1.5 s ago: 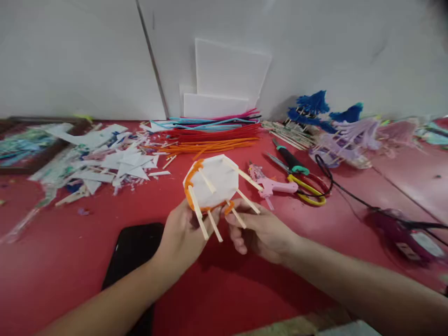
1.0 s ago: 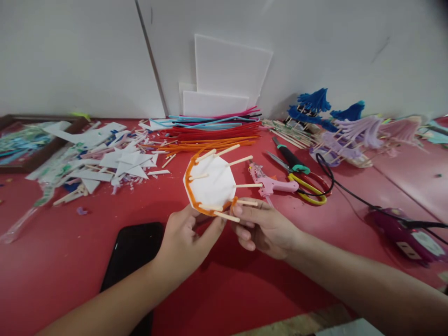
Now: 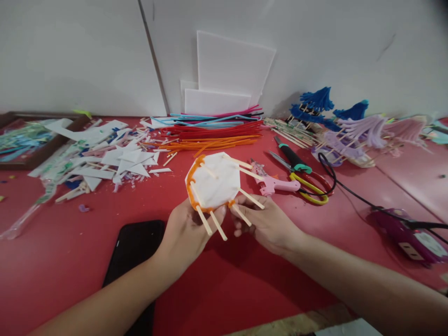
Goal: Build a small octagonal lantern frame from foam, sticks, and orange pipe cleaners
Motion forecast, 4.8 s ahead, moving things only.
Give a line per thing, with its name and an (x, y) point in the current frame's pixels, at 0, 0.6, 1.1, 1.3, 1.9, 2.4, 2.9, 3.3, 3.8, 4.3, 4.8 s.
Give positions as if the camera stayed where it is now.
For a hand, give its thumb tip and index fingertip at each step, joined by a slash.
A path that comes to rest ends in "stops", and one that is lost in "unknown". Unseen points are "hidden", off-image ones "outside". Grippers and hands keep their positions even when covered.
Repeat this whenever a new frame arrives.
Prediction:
octagonal foam lantern frame with sticks and orange trim: (214, 181) (216, 181) (217, 184) (222, 184) (216, 188) (216, 190) (215, 187) (218, 190) (209, 185) (213, 192) (220, 189)
left hand: (227, 206)/(230, 196) (230, 205)/(226, 190) (226, 216)/(226, 197) (229, 212)/(227, 196) (225, 206)/(225, 199) (225, 207)/(225, 195) (226, 215)/(216, 188) (229, 219)/(219, 189) (226, 202)/(220, 194) (228, 207)/(224, 197) (230, 213)/(229, 202)
right hand: (230, 206)/(232, 212) (227, 213)/(234, 220) (229, 207)/(243, 220) (228, 208)/(235, 217) (241, 212)/(227, 209) (236, 212)/(233, 213) (232, 215)/(228, 210) (232, 216)/(230, 216) (228, 216)/(241, 205) (235, 216)/(224, 215) (244, 209)/(230, 214)

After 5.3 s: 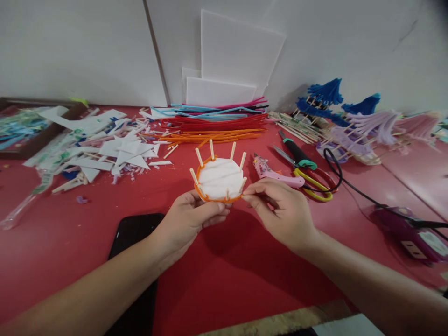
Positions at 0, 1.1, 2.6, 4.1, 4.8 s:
octagonal foam lantern frame with sticks and orange trim: (220, 180) (225, 181) (224, 184) (205, 171) (202, 170)
pink hot glue gun: (273, 177) (273, 177) (273, 177) (269, 177) (272, 196)
left hand: (228, 205)/(226, 196) (229, 204)/(227, 194) (231, 206)/(230, 195) (215, 190)/(212, 188) (213, 186)/(209, 185)
right hand: (249, 194)/(245, 197) (249, 195)/(244, 199) (251, 197)/(244, 200) (285, 182)/(276, 165) (272, 198)/(265, 198)

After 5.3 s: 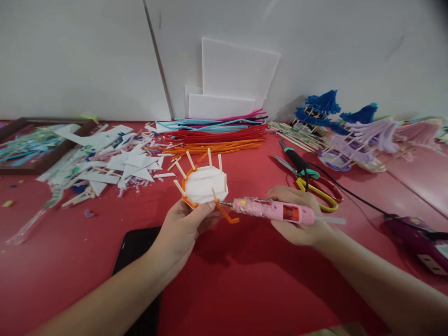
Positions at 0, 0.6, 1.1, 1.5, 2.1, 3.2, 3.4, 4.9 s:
octagonal foam lantern frame with sticks and orange trim: (206, 185) (205, 184) (205, 185) (205, 185) (204, 185) (223, 193) (225, 194) (228, 186)
pink hot glue gun: (270, 209) (270, 206) (271, 203) (274, 201) (270, 186) stops
left hand: (216, 200)/(213, 196) (216, 200)/(212, 197) (216, 200)/(213, 198) (217, 200)/(213, 198) (215, 200)/(212, 198) (233, 215)/(229, 207) (235, 216)/(232, 209) (235, 212)/(229, 194)
right hand: (271, 211)/(268, 213) (274, 209)/(276, 214) (279, 207)/(282, 214) (281, 205)/(284, 211) (279, 193)/(269, 180) (260, 211)/(256, 213) (258, 209)/(255, 208) (239, 212)/(245, 212)

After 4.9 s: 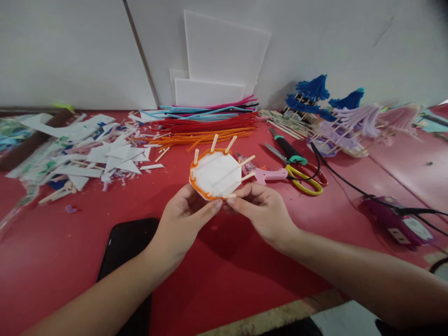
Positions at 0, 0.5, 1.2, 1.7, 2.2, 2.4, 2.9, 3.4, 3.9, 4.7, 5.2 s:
octagonal foam lantern frame with sticks and orange trim: (216, 175) (217, 174) (216, 174) (215, 177) (219, 180) (220, 183) (221, 185) (219, 187) (212, 184) (222, 184) (222, 185)
left hand: (223, 200)/(218, 183) (222, 200)/(216, 189) (221, 200)/(215, 182) (223, 202)/(219, 188) (227, 205)/(222, 190) (227, 207)/(222, 193) (232, 213)/(225, 197) (227, 210)/(212, 180) (224, 204)/(198, 171) (220, 199)/(213, 189) (219, 201)/(219, 195)
right hand: (227, 200)/(234, 200) (227, 199)/(233, 199) (227, 201)/(230, 202) (232, 197)/(237, 196) (237, 201)/(221, 194) (230, 210)/(217, 202) (226, 208)/(228, 212) (228, 203)/(231, 208) (234, 200)/(235, 198) (239, 203)/(235, 206) (239, 202)/(232, 203)

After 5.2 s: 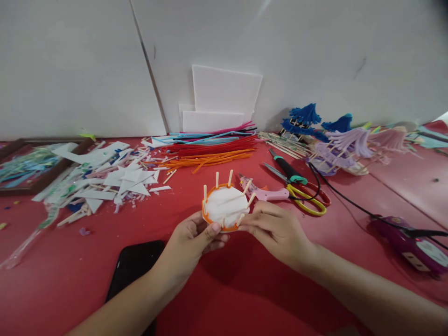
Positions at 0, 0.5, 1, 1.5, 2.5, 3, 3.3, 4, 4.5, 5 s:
octagonal foam lantern frame with sticks and orange trim: (227, 207) (229, 210) (231, 210) (229, 206) (227, 207) (225, 205) (223, 202) (211, 192) (200, 191) (214, 205)
left hand: (224, 223)/(224, 216) (225, 225)/(227, 219) (226, 222)/(226, 216) (232, 229)/(229, 220) (237, 236)/(230, 214) (234, 240)/(226, 214) (231, 232)/(223, 209) (220, 217)/(210, 200) (211, 210)/(203, 204) (222, 221)/(208, 207)
right hand: (244, 225)/(237, 225) (244, 225)/(236, 230) (246, 226)/(236, 232) (241, 232)/(229, 232) (243, 235)/(230, 231) (240, 236)/(228, 231) (246, 233)/(232, 228) (258, 221)/(256, 226) (259, 213)/(264, 220) (265, 199)/(249, 209)

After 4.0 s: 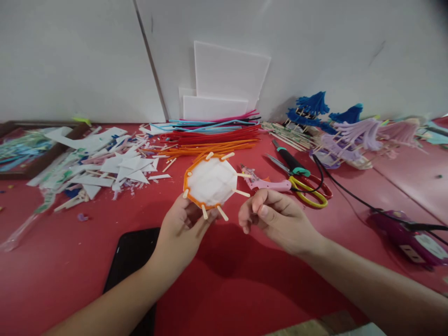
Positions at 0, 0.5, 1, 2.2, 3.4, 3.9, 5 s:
octagonal foam lantern frame with sticks and orange trim: (211, 181) (201, 179) (214, 194) (220, 201) stops
loose orange pipe cleaner: (203, 151) (203, 151) (203, 151) (203, 151) (203, 151) hidden (230, 219)
left hand: (221, 206)/(211, 189) (211, 199)/(203, 193) (222, 210)/(208, 196) (211, 214)/(216, 213) (160, 179)/(159, 169) (173, 184)/(177, 175) (217, 227)/(213, 219)
right hand: (261, 210)/(259, 215) (262, 202)/(265, 210) (269, 188)/(251, 199) (305, 215)/(217, 216) (274, 178)/(266, 177) unknown

